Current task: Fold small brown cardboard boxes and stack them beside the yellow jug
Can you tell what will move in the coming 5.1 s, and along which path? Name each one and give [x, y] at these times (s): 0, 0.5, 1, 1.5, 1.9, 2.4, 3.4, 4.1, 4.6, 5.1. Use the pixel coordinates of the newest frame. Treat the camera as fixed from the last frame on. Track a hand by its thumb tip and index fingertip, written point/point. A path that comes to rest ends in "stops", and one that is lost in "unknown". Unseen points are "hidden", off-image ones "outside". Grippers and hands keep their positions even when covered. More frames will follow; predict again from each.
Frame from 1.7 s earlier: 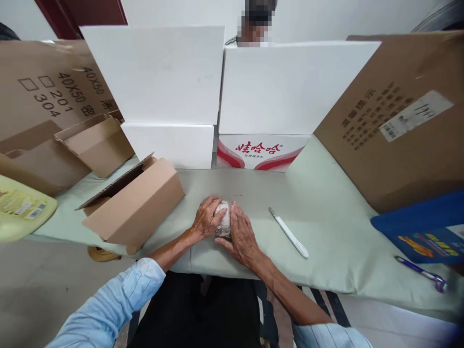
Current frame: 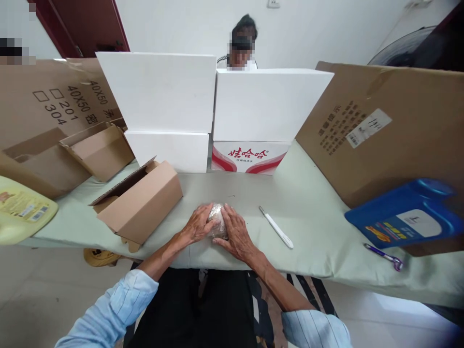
left hand: [218, 220]/[215, 205] [207, 225]/[213, 214] [215, 220]/[217, 208] [214, 216]/[214, 204] [213, 221]/[211, 209] [217, 216]/[211, 205] [217, 217]/[222, 208] [215, 214]/[217, 209] [215, 215]/[214, 205] [215, 221]/[216, 211]
right hand: [213, 238]/[220, 209] [208, 241]/[215, 214] [213, 238]/[218, 208] [226, 230]/[228, 210] [222, 236]/[231, 217] [218, 230]/[221, 215] [220, 227]/[216, 211] [219, 228]/[223, 210] [216, 230]/[218, 210] [221, 232]/[220, 211]

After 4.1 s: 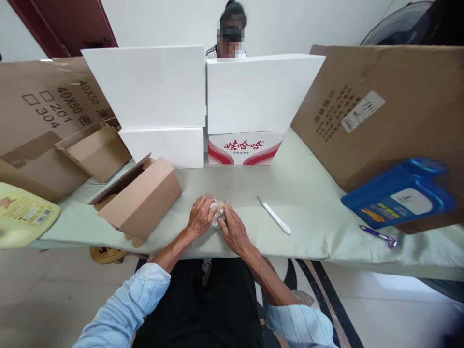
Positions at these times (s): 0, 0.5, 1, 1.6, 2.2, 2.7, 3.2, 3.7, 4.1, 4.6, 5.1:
crumpled ball of clear tape: [217, 213] [216, 210] [216, 212] [214, 212] [215, 213] [214, 210] [218, 207] [221, 207] [224, 202] [217, 167] [217, 169]
left hand: [214, 206]/[217, 202] [215, 208]/[213, 198] [215, 213]/[215, 204] [215, 210]/[215, 202] [215, 210]/[216, 204] [213, 218]/[211, 199] [209, 220]/[208, 195] [219, 214]/[209, 189] [214, 209]/[205, 186] [201, 240]/[206, 218] [135, 215]/[95, 187]
right hand: [219, 220]/[223, 203] [217, 222]/[218, 203] [222, 224]/[219, 203] [220, 220]/[216, 202] [220, 217]/[217, 204] [218, 221]/[220, 204] [223, 215]/[222, 200] [232, 205]/[224, 215] [235, 201]/[226, 204] [221, 174]/[222, 162] [181, 193]/[185, 167]

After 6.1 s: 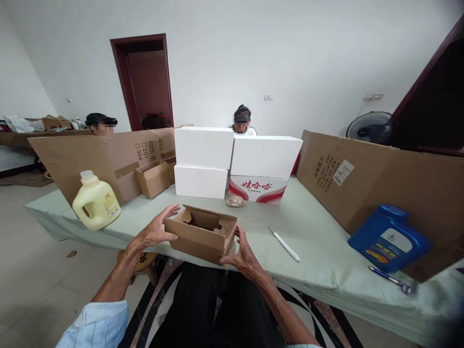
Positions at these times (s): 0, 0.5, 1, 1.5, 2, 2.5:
left hand: [176, 235]/[180, 206] [222, 248]/[208, 244] [220, 259]/[215, 241] [219, 248]/[224, 241] [194, 223]/[191, 225] [173, 225]/[174, 222]
right hand: [219, 258]/[234, 221] [211, 261]/[230, 224] [211, 261]/[230, 224] [214, 251]/[223, 232] [220, 248]/[224, 240] [220, 247]/[221, 237]

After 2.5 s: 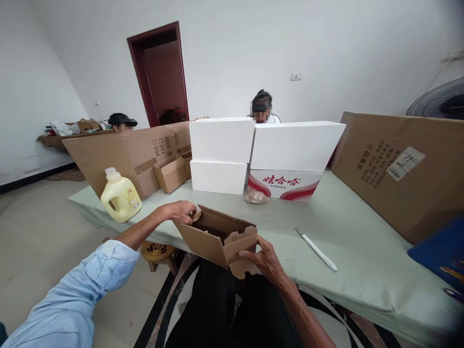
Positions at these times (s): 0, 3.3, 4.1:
small brown cardboard box: [216, 239] [338, 182] [338, 182]
small brown cardboard box: [172, 174] [168, 180] [236, 229]
left hand: [190, 223]/[191, 220] [164, 182]/[160, 184] [205, 235]/[207, 241]
right hand: [239, 250]/[240, 238] [242, 217]/[233, 203] [263, 257]/[274, 221]

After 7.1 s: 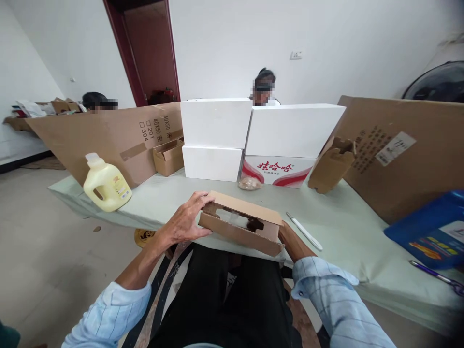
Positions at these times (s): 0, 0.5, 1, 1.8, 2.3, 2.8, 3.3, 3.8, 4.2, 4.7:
small brown cardboard box: [241, 223] [239, 217] [231, 217] [241, 225] [232, 232] stops
left hand: [209, 229]/[216, 199] [217, 222]/[218, 192] [218, 211]/[218, 193] [212, 215]/[226, 209] [224, 195]/[231, 187] [246, 191]/[253, 185] [245, 193]/[254, 186] [244, 190]/[254, 184] [243, 193]/[253, 188] [242, 192]/[253, 189]

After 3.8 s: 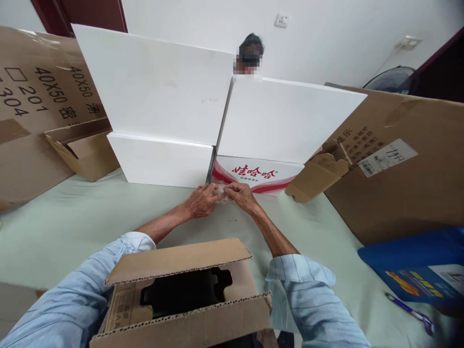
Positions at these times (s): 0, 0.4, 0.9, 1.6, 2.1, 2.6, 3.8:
crumpled ball of clear tape: [220, 192] [220, 192] [219, 195] [220, 204] stops
small brown cardboard box: [183, 295] [183, 295] [183, 295] [193, 267] [191, 256] [191, 271] [186, 253]
left hand: [210, 202]/[224, 194] [209, 205]/[223, 198] [209, 204]/[223, 199] [104, 320]/[146, 299] [133, 294]/[161, 272] outside/[120, 305] [108, 277]/[73, 228]
right hand: [224, 189]/[225, 193] [225, 189]/[224, 191] [223, 185]/[226, 188] [237, 312]/[232, 291] [212, 345]/[213, 305] outside/[284, 332] outside/[228, 338]

